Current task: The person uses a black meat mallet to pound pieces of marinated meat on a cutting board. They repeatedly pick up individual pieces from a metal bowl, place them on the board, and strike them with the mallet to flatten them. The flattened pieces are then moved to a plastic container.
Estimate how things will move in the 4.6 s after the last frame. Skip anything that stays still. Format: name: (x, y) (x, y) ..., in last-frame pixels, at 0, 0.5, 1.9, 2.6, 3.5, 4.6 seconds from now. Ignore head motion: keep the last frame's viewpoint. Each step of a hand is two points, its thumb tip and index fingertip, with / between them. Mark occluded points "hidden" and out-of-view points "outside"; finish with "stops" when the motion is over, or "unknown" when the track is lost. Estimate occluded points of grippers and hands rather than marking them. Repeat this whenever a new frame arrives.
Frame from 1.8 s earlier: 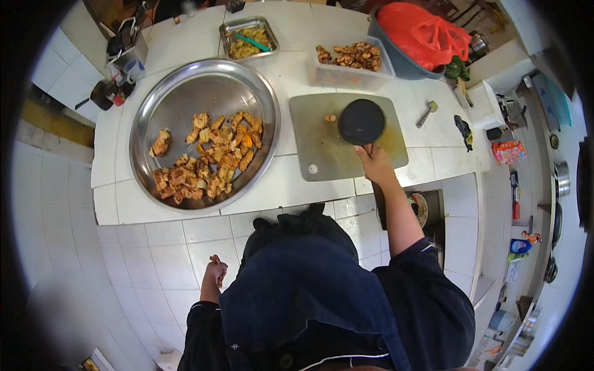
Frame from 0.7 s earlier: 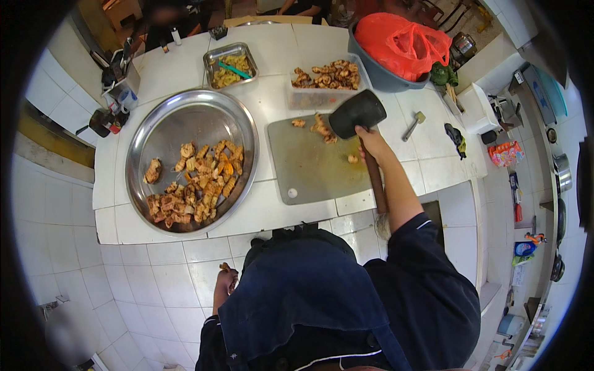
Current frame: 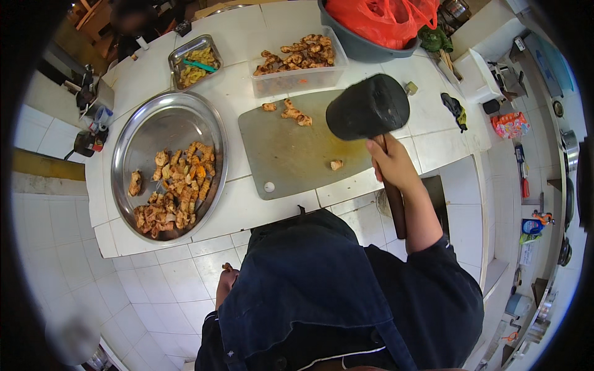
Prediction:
black mallet with wooden handle: (368, 112) (359, 154) (363, 128) (361, 128) (361, 86) (255, 106)
long knobbly meat piece: (295, 113) (295, 113) (306, 118) (306, 134) (304, 128) (304, 128)
long curved meat piece: (227, 268) (216, 260) (292, 124) (280, 138) hidden (223, 282)
left hand: (237, 273)/(235, 276) (226, 264)/(224, 267) (309, 140)/(300, 127) (295, 136)/(293, 139) (231, 281)/(224, 284) (231, 281)/(230, 285)
right hand: (368, 142)/(371, 147) (354, 178)/(358, 182) (353, 149)/(359, 155) (350, 153)/(355, 159) (354, 105)/(361, 128) (274, 117)/(295, 132)

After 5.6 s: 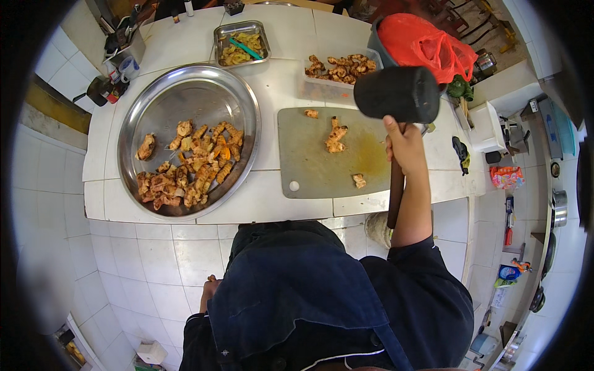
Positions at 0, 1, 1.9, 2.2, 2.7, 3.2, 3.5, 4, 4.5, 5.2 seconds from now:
black mallet with wooden handle: (396, 98) (391, 132) (381, 129) (381, 129) (381, 129) (381, 129) (381, 129) (381, 129) (380, 127) (345, 143)
small oblong meat piece: (311, 114) (311, 114) (311, 114) (311, 114) (311, 114) (311, 114) (314, 110) (331, 158) stops
long knobbly meat piece: (336, 136) (336, 136) (336, 136) (336, 136) (332, 123) (218, 133) hidden hidden hidden hidden
small pale meat chunk: (358, 180) (358, 180) (357, 179) (347, 146) (341, 125) (245, 108) (189, 104) stops
long curved meat piece: (212, 278) (220, 274) (224, 280) (224, 285) (236, 296) (231, 297) (228, 293) (214, 275) (215, 254) (218, 265)
left hand: (220, 277)/(221, 282) (228, 275)/(227, 280) (231, 280)/(230, 287) (234, 283)/(233, 289) (244, 293)/(244, 297) (239, 295)/(241, 300) (235, 292)/(237, 297) (222, 276)/(221, 282) (224, 256)/(221, 257) (226, 268)/(223, 269)
right hand: (382, 118)/(386, 134) (380, 143)/(386, 155) (355, 183)/(360, 175) (345, 152)/(350, 141) (331, 128)/(333, 118) (249, 129)/(248, 118) (317, 120)/(311, 109) (367, 148)/(374, 138) (373, 143)/(382, 149) (342, 169)/(351, 159)

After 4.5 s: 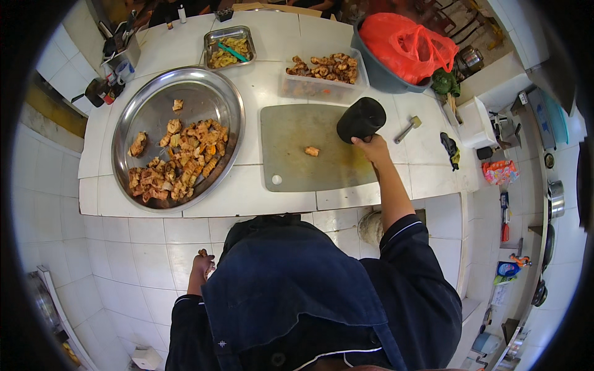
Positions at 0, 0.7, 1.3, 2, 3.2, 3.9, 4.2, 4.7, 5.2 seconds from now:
black mallet with wooden handle: (361, 122) (324, 138) (357, 126) (342, 124) (345, 125) (345, 125) (345, 125) (337, 124) (386, 95)
long curved meat piece: (204, 255) (207, 267) (207, 273) (210, 273) (206, 277) (285, 174) (330, 159) (321, 150) (318, 144)
left hand: (213, 258)/(210, 259) (215, 270)/(212, 271) (216, 275)/(213, 277) (218, 273)/(215, 276) (217, 274)/(215, 278) (282, 180)/(285, 160) (304, 173)/(300, 156) (306, 164)/(298, 151) (273, 223)/(269, 217)
right hand: (355, 139)/(365, 145) (323, 164)/(333, 154) (345, 140)/(353, 145) (342, 142)/(353, 138) (288, 151)/(288, 133) (287, 193)/(286, 173) (332, 176)/(334, 161) (341, 153)/(340, 149) (387, 113)/(375, 124)

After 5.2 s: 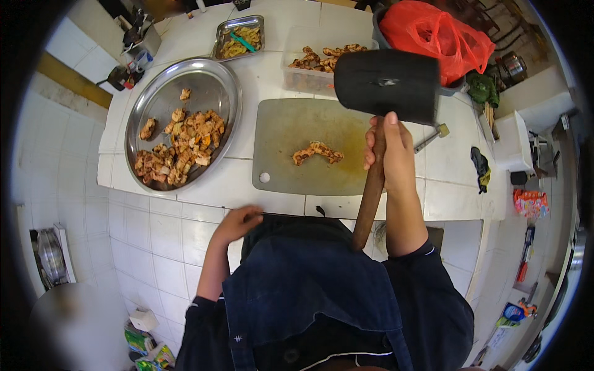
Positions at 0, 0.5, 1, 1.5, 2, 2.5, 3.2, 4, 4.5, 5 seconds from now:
black mallet with wooden handle: (386, 91) (343, 127) (400, 109) (361, 130) (354, 153) (388, 104) (338, 82) (298, 116) (355, 107) (362, 131)
left hand: (260, 219)/(259, 211) (218, 252)/(217, 250) (195, 256)/(194, 253) (205, 251)/(202, 250) (212, 243)/(214, 242) (213, 265)/(208, 262) (213, 269)/(212, 269) (212, 262)/(211, 260) (220, 274)/(214, 272) (216, 244)/(218, 246)
right hand: (382, 113)/(369, 126) (336, 143)/(341, 158) (367, 135)/(366, 151) (349, 149)/(353, 163) (342, 171)/(350, 177) (364, 131)/(368, 148) (315, 116)/(332, 119) (296, 146)/(309, 150) (337, 130)/(346, 127) (350, 151)/(355, 155)

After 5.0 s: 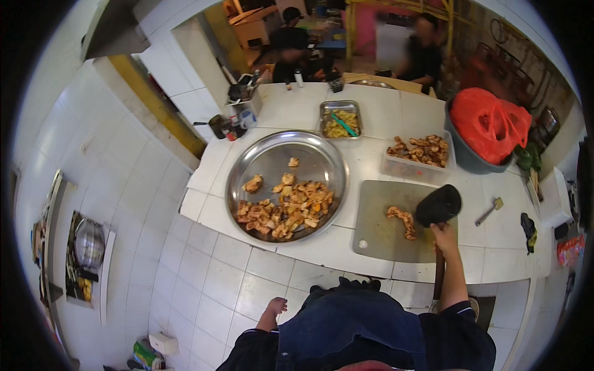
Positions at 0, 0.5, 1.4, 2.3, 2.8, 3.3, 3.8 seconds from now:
long curved meat piece: (404, 217) (404, 217) (393, 208) hidden hidden hidden hidden
curved lumpy meat piece: hidden hidden hidden hidden (434, 144) (436, 137) (400, 177)
left hand: (286, 301)/(286, 303) (288, 321)/(285, 316) (289, 339)/(286, 335) (286, 328)/(282, 325) (301, 316)/(299, 316) (307, 298)/(313, 299) (339, 232)/(342, 221)
right hand: (429, 226)/(431, 229) (426, 232)/(436, 229) (397, 221)/(402, 209) (402, 193)/(399, 187) (433, 148)/(434, 147) (437, 144)/(442, 140) (422, 188)/(421, 180)

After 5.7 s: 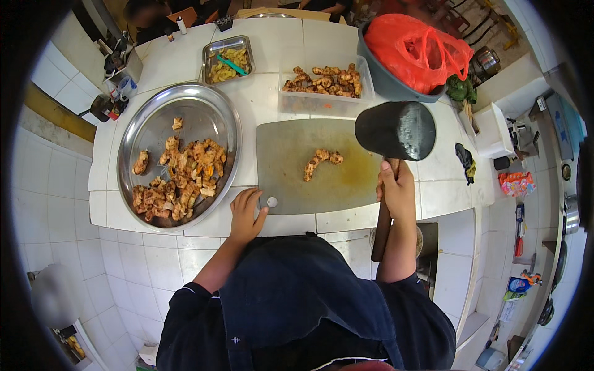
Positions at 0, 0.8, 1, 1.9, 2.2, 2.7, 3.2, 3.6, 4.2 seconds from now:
black mallet with wooden handle: (394, 134) (364, 125) (383, 118) (368, 168) (367, 169) (367, 168) (366, 170) (366, 171) (388, 136)
right hand: (384, 163)/(382, 167) (360, 152)/(359, 161) (379, 146)/(375, 156) (362, 188)/(363, 196) (361, 190)/(362, 196) (360, 191)/(360, 194) (357, 188)/(361, 197) (359, 193)/(361, 194) (378, 155)/(377, 164)

